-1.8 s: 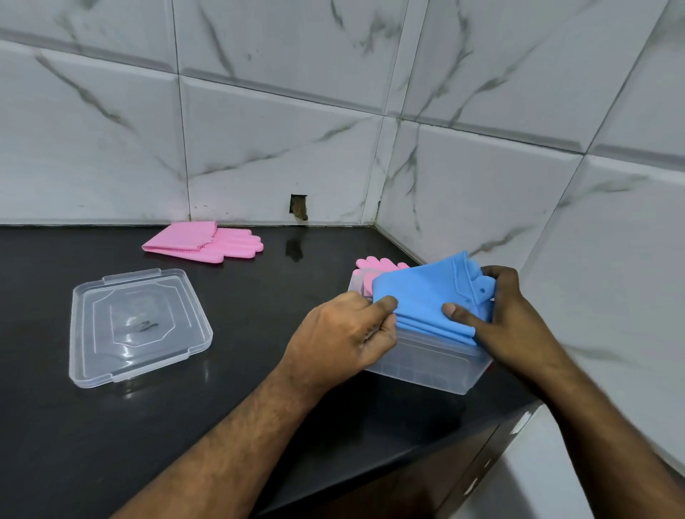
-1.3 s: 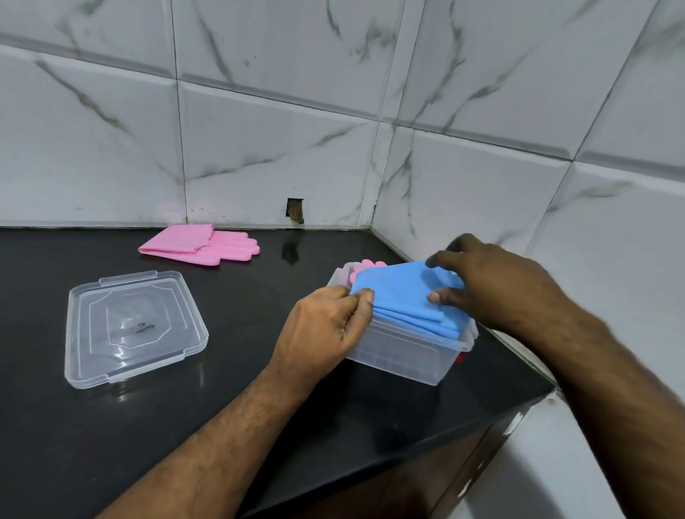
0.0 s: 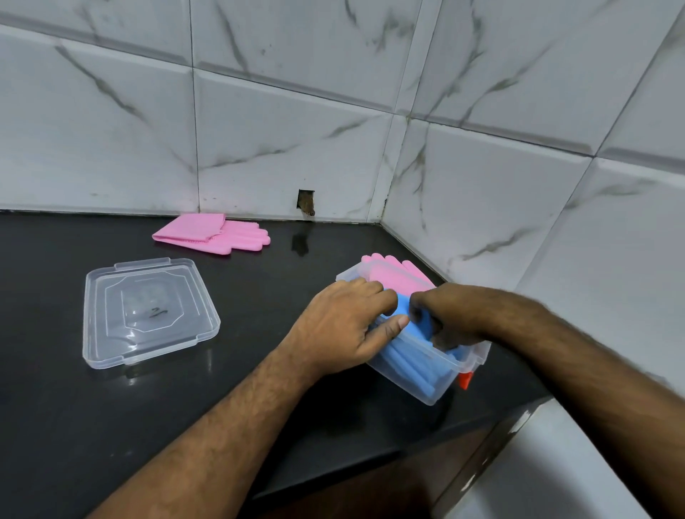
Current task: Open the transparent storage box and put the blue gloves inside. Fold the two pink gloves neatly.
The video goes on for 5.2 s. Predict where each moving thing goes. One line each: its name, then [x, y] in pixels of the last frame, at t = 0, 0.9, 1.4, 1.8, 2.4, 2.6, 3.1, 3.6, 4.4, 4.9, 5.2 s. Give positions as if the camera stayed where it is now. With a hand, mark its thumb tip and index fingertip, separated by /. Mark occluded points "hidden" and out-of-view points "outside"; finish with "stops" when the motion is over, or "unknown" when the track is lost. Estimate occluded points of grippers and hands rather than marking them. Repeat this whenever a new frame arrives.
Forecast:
folded blue gloves: [414, 345] [406, 349] [363, 316] [343, 287] [333, 241] [328, 236] [333, 243] stops
transparent storage box with red handles: [413, 342] [408, 344] [367, 316] [337, 286] [334, 241] [330, 235] [333, 244] stops
pink silicone glove: [396, 274] [396, 274] [396, 274] [396, 274] [396, 274] [396, 274] [402, 258] [385, 277] [302, 347] [298, 350] [306, 365]
left hand: [401, 311]/[374, 320] [383, 298]/[354, 323] [331, 271]/[322, 289] [327, 263]/[318, 250] [337, 261]/[305, 230] [332, 253]/[302, 226] [337, 264]/[301, 270] [351, 264]/[327, 303] [332, 286]/[330, 289] [321, 275]/[295, 292] [306, 276]/[289, 271]
right hand: [431, 346]/[417, 319] [431, 353]/[418, 308] [410, 309]/[391, 329] [355, 312]/[366, 295] [336, 272]/[341, 257] [329, 266]/[348, 235] [381, 278]/[394, 272] [340, 296]/[350, 304] [348, 303]/[364, 291] [344, 312]/[343, 314] [345, 316]/[346, 317]

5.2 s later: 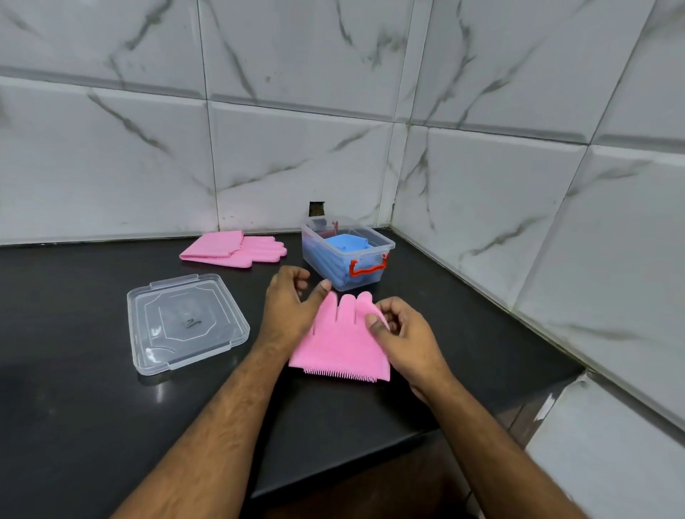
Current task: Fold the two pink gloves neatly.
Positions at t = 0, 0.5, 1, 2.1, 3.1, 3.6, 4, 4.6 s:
pink silicone glove: [342, 340] [368, 333] [339, 294] [324, 317] [317, 322] [311, 324] [313, 320] [300, 315]
left hand: [326, 280]/[309, 277] [374, 301]/[371, 304] [340, 259]/[344, 251] [297, 299]/[268, 272] [260, 264]/[253, 269] [263, 280]/[251, 281] [265, 284]/[247, 281] [261, 275]/[250, 272]
right hand: [366, 315]/[367, 316] [402, 286]/[393, 293] [370, 302]/[364, 296] [364, 318]/[363, 314] [296, 293]/[304, 286] [277, 287]/[288, 287] [274, 286]/[281, 282] [273, 280]/[280, 280]

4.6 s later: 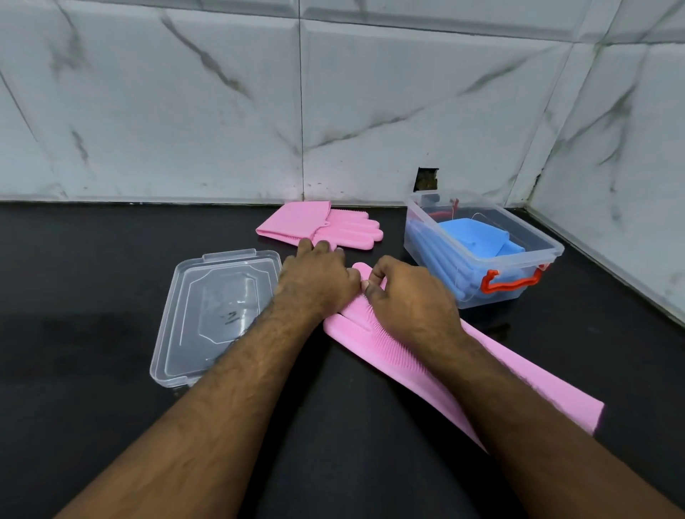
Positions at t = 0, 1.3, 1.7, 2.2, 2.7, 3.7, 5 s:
pink silicone glove: [401, 353] [411, 364] [438, 376] stops
pink silicone glove: [319, 226] [361, 205] [368, 201] [389, 259] [390, 240] [390, 228] [429, 362]
left hand: [347, 267]/[333, 259] [330, 102]/[341, 120] [340, 97]/[360, 130] [462, 156]/[441, 179] [399, 150]/[397, 133] [340, 170]/[331, 156] [349, 277]/[337, 253]
right hand: [362, 280]/[371, 280] [346, 269]/[359, 238] [376, 207]/[391, 205] [455, 158]/[408, 168] [432, 177]/[387, 187] [497, 166]/[428, 163] [500, 360]/[467, 351]

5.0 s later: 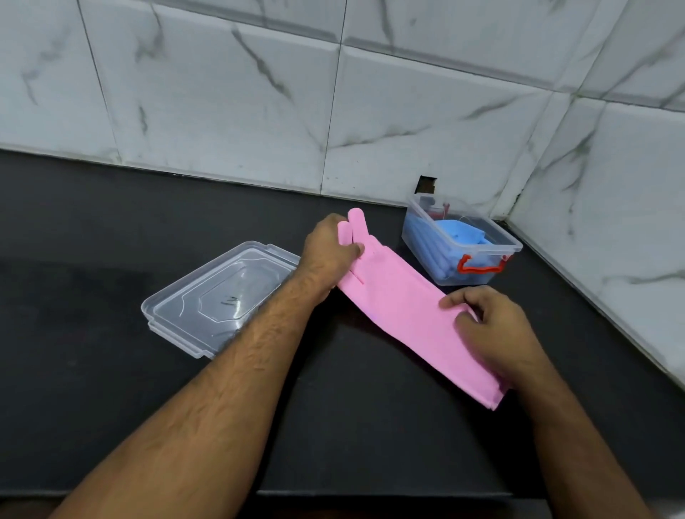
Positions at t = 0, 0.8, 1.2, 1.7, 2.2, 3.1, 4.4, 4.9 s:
pink silicone glove: [412, 334] [412, 334] [412, 334] [433, 321] [432, 319] [422, 270] [401, 272] [392, 292]
pink silicone glove: [412, 312] [427, 307] [426, 308] [434, 311] [432, 311] [424, 264] [403, 268] [393, 288]
left hand: [359, 247]/[351, 228] [361, 254]/[358, 223] [366, 240]/[349, 221] [435, 316]/[431, 285] [438, 398]/[452, 300] [428, 245]/[424, 258] [391, 243]/[394, 255] [374, 251]/[364, 259]
right hand: [463, 316]/[440, 306] [492, 307]/[467, 298] [486, 307]/[465, 303] [471, 307]/[473, 298] [457, 291]/[454, 295] [442, 282]/[440, 277] [430, 284]/[428, 286] [427, 303]/[437, 255]

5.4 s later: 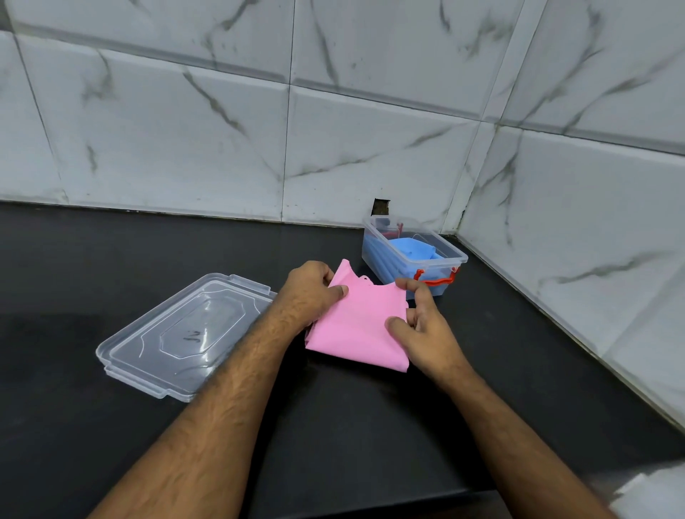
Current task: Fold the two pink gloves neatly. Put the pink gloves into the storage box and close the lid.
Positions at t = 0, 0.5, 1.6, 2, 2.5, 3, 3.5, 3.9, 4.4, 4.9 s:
folded blue gloves: [411, 256] [411, 256] [411, 256] [416, 245] [421, 236] [423, 231] [379, 245] [380, 259] [392, 280] [392, 280]
transparent storage box with red handles: [412, 258] [412, 258] [412, 258] [412, 258] [412, 258] [436, 232] [384, 245] [379, 260] [386, 279] [386, 279]
pink silicone glove: [361, 321] [363, 322] [368, 283] [347, 262] [355, 258] [314, 239] [311, 220] [327, 205] [377, 222] [379, 242]
pink silicone glove: [362, 317] [364, 318] [368, 280] [347, 259] [355, 255] [314, 237] [311, 217] [327, 202] [377, 219] [380, 239]
left hand: [344, 287]/[332, 290] [352, 296]/[325, 282] [356, 259]/[356, 251] [325, 242]/[322, 235] [329, 239]/[323, 235] [283, 234]/[281, 229] [277, 210]/[273, 202] [297, 193]/[290, 187] [358, 204]/[363, 203] [342, 229]/[331, 216]
right hand: [392, 321]/[394, 283] [396, 302]/[415, 295] [433, 273]/[391, 283] [378, 246]/[375, 241] [390, 240]/[383, 234] [385, 257]/[397, 255] [390, 265]/[380, 262] [385, 258]/[399, 280] [417, 212]/[434, 194] [418, 220]/[410, 216]

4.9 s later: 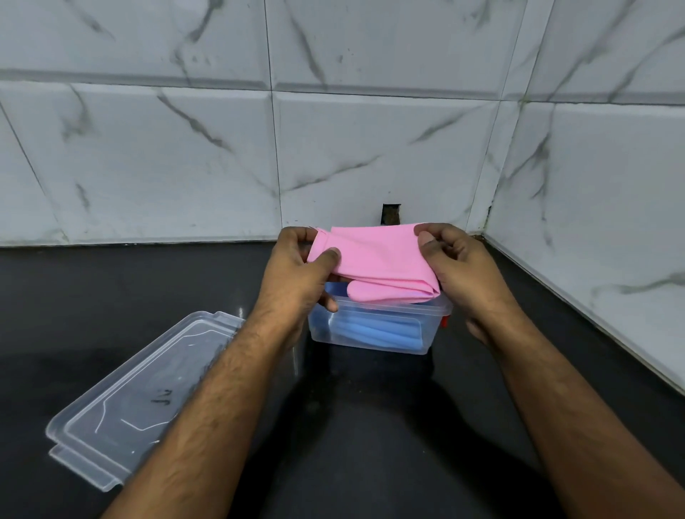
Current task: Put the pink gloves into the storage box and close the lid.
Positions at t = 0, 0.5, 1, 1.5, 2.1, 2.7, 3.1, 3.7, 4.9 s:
transparent storage box with red handles: [378, 317] [378, 317] [378, 317] [378, 317] [378, 317] [379, 333] [383, 338] [383, 346] [385, 349]
pink silicone glove: [378, 264] [377, 268] [380, 272] [384, 277] [382, 280] [382, 291] [384, 296] [389, 304] [396, 309]
pink silicone glove: [378, 260] [377, 264] [380, 268] [384, 273] [382, 276] [382, 286] [384, 290] [389, 299] [396, 304]
left hand: [331, 252]/[318, 238] [328, 244]/[313, 245] [338, 267]/[342, 259] [368, 275]/[360, 253] [358, 280]/[361, 262] [360, 306]/[354, 244] [368, 311]/[368, 254] [375, 320]/[376, 260] [391, 314]/[376, 276]
right hand: [423, 233]/[414, 229] [408, 245]/[411, 235] [417, 235]/[411, 251] [403, 260]/[417, 244] [395, 287]/[412, 250] [399, 316]/[405, 253] [400, 317]/[399, 254] [400, 302]/[400, 247] [405, 310]/[393, 270]

